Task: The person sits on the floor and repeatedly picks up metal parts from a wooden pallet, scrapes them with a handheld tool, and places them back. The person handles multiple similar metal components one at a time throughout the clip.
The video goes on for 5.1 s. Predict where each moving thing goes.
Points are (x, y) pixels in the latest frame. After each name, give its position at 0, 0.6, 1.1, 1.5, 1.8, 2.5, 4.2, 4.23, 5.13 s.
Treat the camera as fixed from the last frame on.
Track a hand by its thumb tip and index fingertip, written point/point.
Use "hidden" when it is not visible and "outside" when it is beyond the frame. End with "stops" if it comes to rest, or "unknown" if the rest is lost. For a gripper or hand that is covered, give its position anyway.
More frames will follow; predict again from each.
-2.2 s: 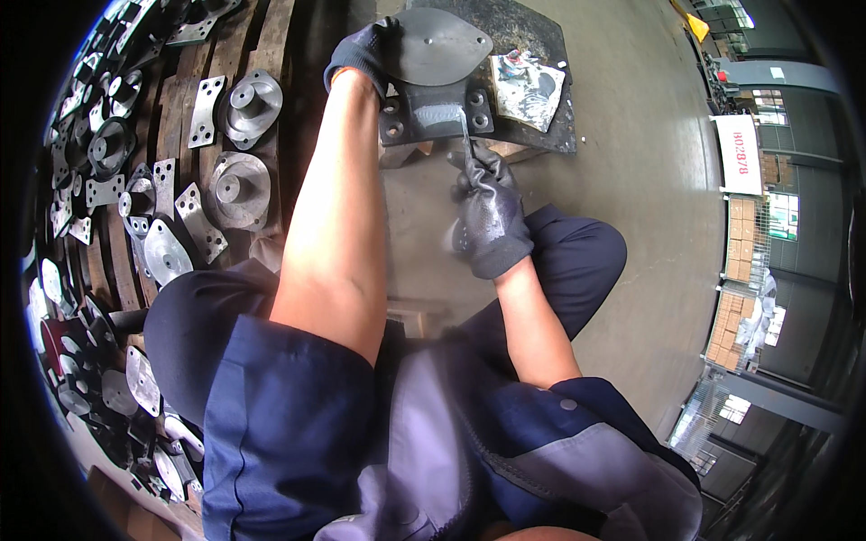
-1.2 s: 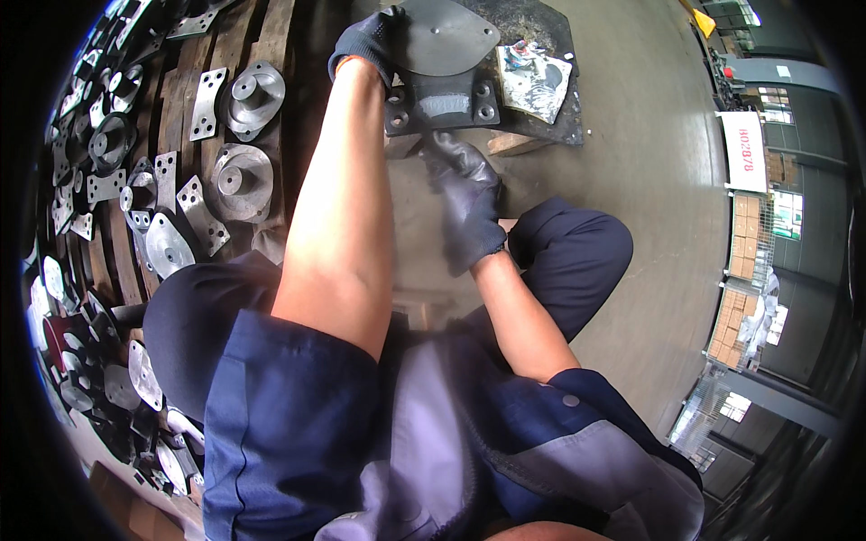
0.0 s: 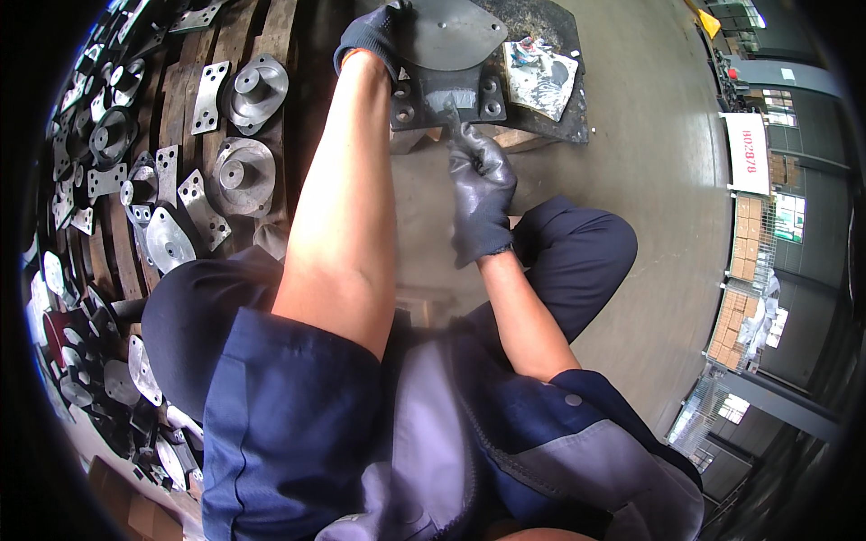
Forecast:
metal mount with oval plate: (448, 55) (446, 56) (451, 61) (434, 61) (454, 70) (457, 70) (203, 426) (199, 422) (192, 448)
thin metal scraper: (452, 116) (457, 114) (508, 136) (498, 124) (491, 132) (504, 129) (504, 17) (509, 14) (541, 4)
left hand: (402, 56)/(399, 28) (404, 51)/(400, 23) (409, 11)/(410, 25) (396, 23)/(408, 32) (403, 35)/(402, 40) (461, 32)/(442, 30) (207, 442)/(215, 456) (202, 446)/(209, 462) (299, 142)/(308, 121)
right hand: (453, 149)/(462, 130) (465, 152)/(470, 127) (517, 164)/(499, 150) (506, 138)/(486, 119) (487, 141)/(469, 119) (484, 131)/(455, 112) (532, 38)/(503, 32) (530, 35)/(501, 29) (552, 27)/(526, 7)

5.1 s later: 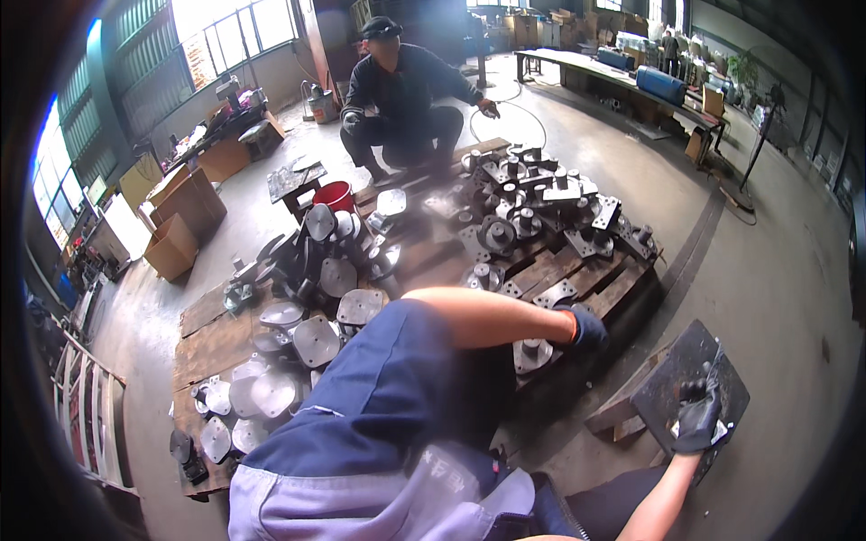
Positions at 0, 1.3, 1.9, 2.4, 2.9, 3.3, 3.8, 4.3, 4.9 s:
thin metal scraper: (713, 362) (739, 390) (750, 403) (749, 401) (751, 407) (751, 418) (744, 406) (750, 410) (745, 401)
metal mount with oval plate: (492, 237) (492, 237) (492, 237) (492, 237) (492, 237) (491, 239) (544, 244) (553, 262) (553, 262)
left hand: (581, 356)/(590, 353) (574, 335)/(580, 333) (562, 320)/(559, 319) (538, 278)/(535, 276) (459, 247)/(442, 244) (462, 234)/(454, 241) (549, 240)/(542, 238) (501, 283)/(500, 282) (573, 353)/(571, 351)
right hand: (711, 377)/(707, 363) (732, 405)/(729, 392) (742, 415)/(741, 405) (740, 416)/(741, 407) (741, 415)/(744, 410) (742, 430)/(744, 424) (737, 418)/(737, 413) (741, 423)/(742, 417) (734, 414)/(736, 405)

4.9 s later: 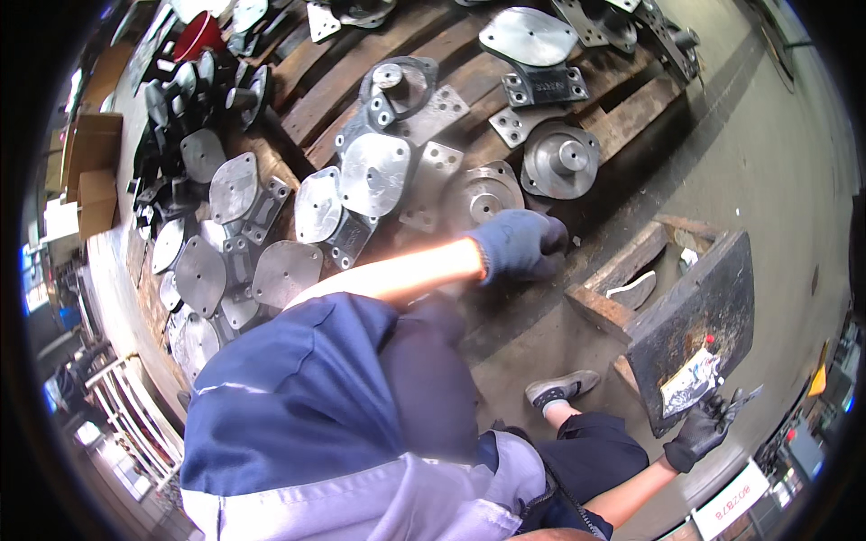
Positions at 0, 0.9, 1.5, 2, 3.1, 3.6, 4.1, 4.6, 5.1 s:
metal mount with oval plate: (532, 50) (532, 50) (532, 50) (532, 50) (532, 50) (525, 52) (514, 63) (493, 62) (494, 71)
left hand: (558, 260)/(556, 246) (527, 244)/(526, 234) (529, 333)/(532, 326) (544, 192)/(543, 186) (459, 60)/(457, 65) (479, 26)/(488, 31) (479, 47)/(486, 52) (445, 62)/(430, 65) (505, 28)/(509, 20)

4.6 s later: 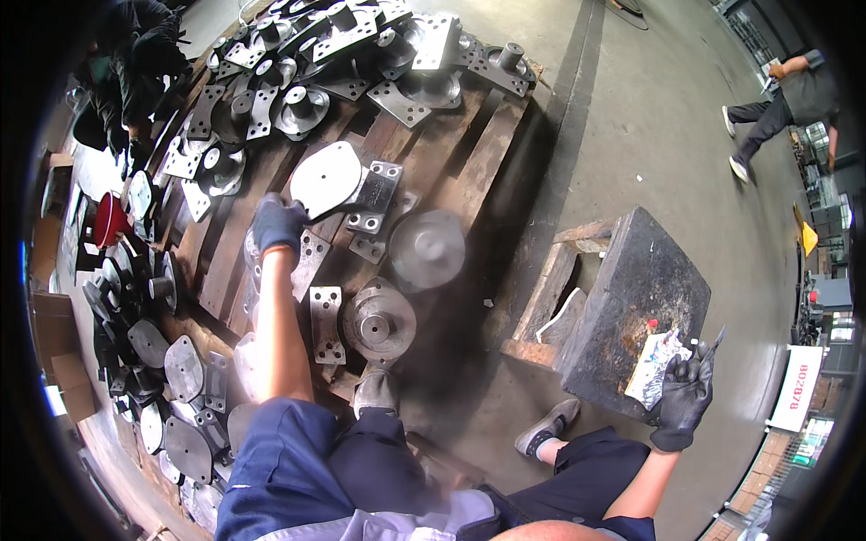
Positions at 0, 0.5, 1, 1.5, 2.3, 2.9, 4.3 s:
thin metal scraper: (714, 344) (718, 356) (725, 353) (724, 353) (722, 378) (703, 358) (496, 355)
metal mount with oval plate: (422, 92) (422, 92) (428, 91) (435, 102) (449, 155) stops
left hand: (303, 200)/(294, 205) (336, 149)/(338, 138) (425, 105)/(410, 92) (452, 123)/(441, 123) (368, 116)/(364, 100) (381, 164)/(372, 161) (339, 399)/(341, 391)
right hand: (706, 361)/(702, 342) (711, 370)/(707, 348) (715, 372)/(712, 350) (715, 374)/(710, 351) (713, 394)/(708, 371) (697, 378)/(688, 360) (502, 363)/(482, 352)

